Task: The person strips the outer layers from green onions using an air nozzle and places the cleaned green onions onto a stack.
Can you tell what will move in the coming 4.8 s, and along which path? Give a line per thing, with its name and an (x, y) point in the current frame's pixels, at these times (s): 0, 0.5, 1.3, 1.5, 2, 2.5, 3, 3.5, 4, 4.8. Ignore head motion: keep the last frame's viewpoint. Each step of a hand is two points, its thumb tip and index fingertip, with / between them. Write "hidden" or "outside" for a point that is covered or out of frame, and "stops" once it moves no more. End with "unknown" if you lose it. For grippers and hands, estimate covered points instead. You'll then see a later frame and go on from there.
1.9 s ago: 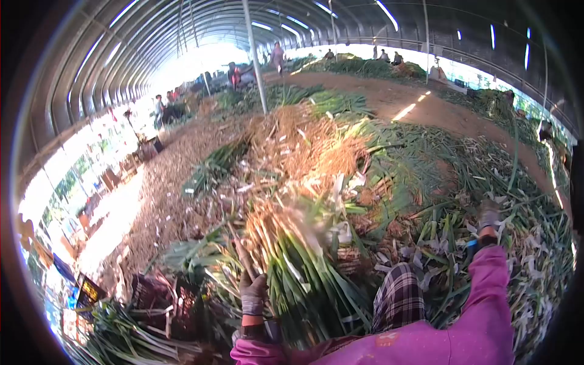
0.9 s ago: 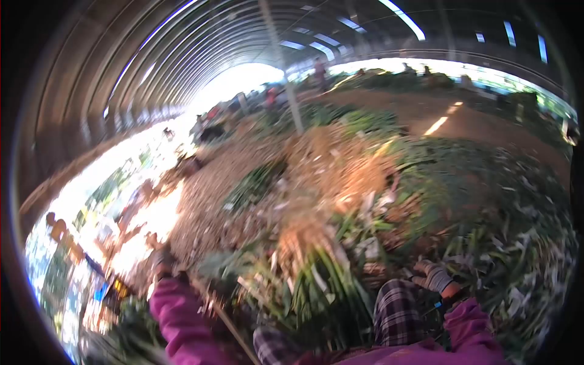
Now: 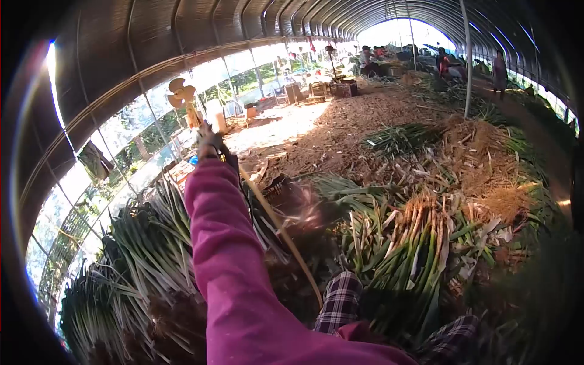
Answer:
air nozzle with hose: (203, 128) (220, 167) (359, 164) (385, 190) (383, 247) (394, 240) (398, 229) (408, 262) (409, 281) (412, 277)
left hand: (218, 127)/(211, 123) (238, 156)/(232, 150) (362, 184)/(358, 181) (383, 205)/(381, 207) (385, 251)/(385, 257) (399, 241)/(399, 250) (398, 240)/(401, 243) (404, 281)/(404, 273) (401, 306)/(402, 291) (404, 302)/(409, 288)

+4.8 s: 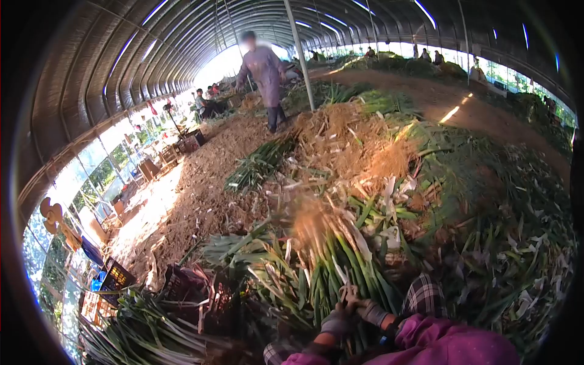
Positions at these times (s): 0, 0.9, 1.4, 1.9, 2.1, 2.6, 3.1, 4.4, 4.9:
air nozzle with hose: (348, 295) (317, 284) (220, 289) hidden hidden hidden hidden (116, 323) (197, 309)
left hand: (358, 319)/(352, 304) (336, 302)/(321, 290) (241, 300)/(232, 295) outside outside unknown
right hand: (356, 311)/(352, 303) (316, 290)/(316, 286) (327, 284)/(320, 272) (361, 270)/(360, 255) (358, 273)/(357, 257) (368, 283)/(366, 270) (372, 291)/(371, 275) (370, 304)/(371, 294) (363, 321)/(364, 310)

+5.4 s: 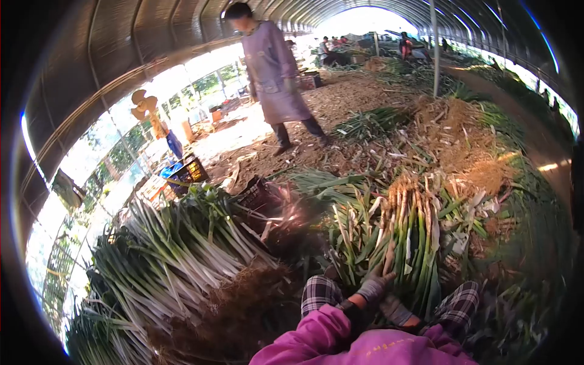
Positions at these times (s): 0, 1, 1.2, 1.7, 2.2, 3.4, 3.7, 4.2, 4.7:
air nozzle with hose: (388, 260) (346, 89) (376, 162) (388, 255) (338, 234) (69, 235) (123, 227) (156, 108) (172, 110)
left hand: (393, 274)/(387, 264) (363, 117)/(354, 118) (382, 194)/(367, 176) (388, 276)/(384, 254) (349, 245)/(341, 236) (78, 248)/(71, 230) (134, 235)/(125, 220) (168, 120)/(168, 102) (185, 138)/(180, 121)
right hand: (379, 303)/(376, 297) (396, 303)/(392, 301) (395, 303)/(391, 300) (381, 295)/(378, 286) (368, 302)/(366, 292) (407, 294)/(407, 288) (407, 297)/(407, 291) (423, 297)/(423, 292) (424, 306)/(425, 298)

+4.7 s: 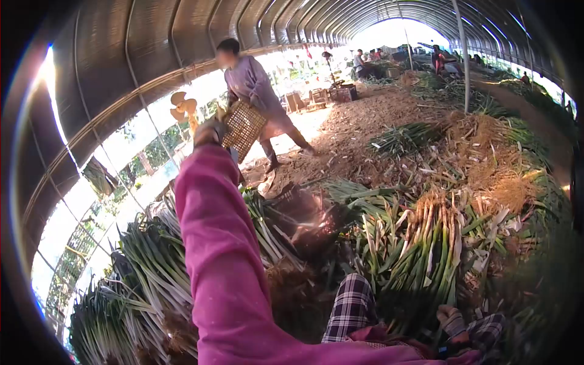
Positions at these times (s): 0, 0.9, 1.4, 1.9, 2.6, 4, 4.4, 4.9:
air nozzle with hose: (217, 116) (346, 172) (419, 258) (417, 266) (427, 267) (435, 249) (485, 195) (495, 198)
left hand: (228, 142)/(224, 126) (347, 187)/(347, 183) (421, 276)/(415, 265) (416, 285)/(409, 268) (423, 286)/(417, 270) (439, 264)/(436, 243) (489, 210)/(484, 193) (491, 221)/(486, 203)
right hand: (436, 315)/(438, 307) (437, 304)/(437, 298) (439, 279)/(441, 276) (442, 273)/(450, 266) (439, 285)/(442, 286) (436, 263)/(436, 260) (439, 261)/(438, 259) (441, 267)/(444, 263)

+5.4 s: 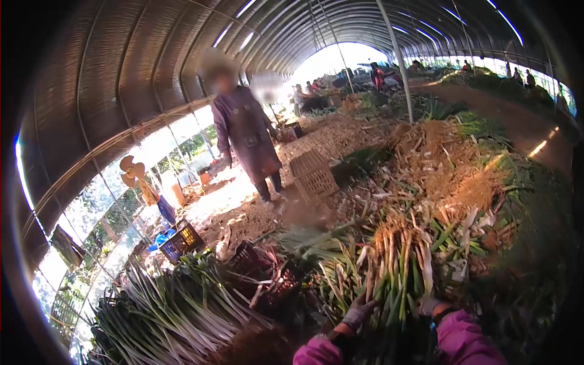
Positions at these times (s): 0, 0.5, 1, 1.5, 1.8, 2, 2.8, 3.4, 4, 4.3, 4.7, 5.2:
air nozzle with hose: (368, 287) (323, 291) (315, 290) (317, 290) (298, 282) (302, 282) (326, 288) (327, 285) (329, 282) (339, 282) (380, 339) (399, 348)
left hand: (377, 299)/(374, 293) (333, 300)/(331, 296) (325, 303)/(323, 296) (326, 301)/(322, 296) (312, 295)/(308, 289) (314, 292)/(310, 287) (332, 291)/(325, 287) (335, 276)/(332, 271) (339, 286)/(335, 283) (351, 291)/(346, 290) (385, 354)/(386, 345) (398, 356)/(405, 349)
right hand: (410, 312)/(416, 306) (364, 330)/(363, 323) (355, 340)/(353, 336) (359, 349)/(355, 347) (346, 301)/(347, 292) (337, 223)/(341, 202) (261, 257)/(252, 239) (196, 222)/(184, 195) (358, 302)/(354, 286) (382, 350)/(380, 342) (382, 357)/(381, 349) (389, 356)/(388, 348)

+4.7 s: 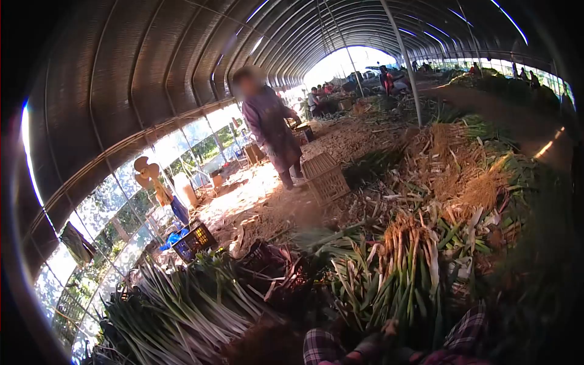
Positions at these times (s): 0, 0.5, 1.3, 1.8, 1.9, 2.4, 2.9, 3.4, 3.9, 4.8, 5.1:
air nozzle with hose: (389, 328) (407, 337) (385, 275) (387, 271) (388, 271) (387, 277) (389, 270) (397, 275) (394, 264) (433, 331) (420, 336)
left hand: (394, 342)/(394, 335) (406, 345)/(413, 339) (391, 294)/(387, 281) (394, 286)/(386, 276) (395, 286)/(388, 276) (392, 293)/(385, 276) (396, 289)/(391, 271) (401, 290)/(392, 277) (401, 279)/(390, 266) (439, 345)/(430, 336) (421, 353)/(412, 344)
right hand: (391, 346)/(389, 339) (397, 346)/(396, 338) (436, 217)/(439, 204) (431, 281)/(433, 281) (428, 295)/(429, 295) (430, 301)/(430, 300) (405, 291)/(416, 288) (409, 296)/(411, 296) (436, 276)/(437, 274) (426, 327)/(421, 328) (411, 334)/(409, 335)

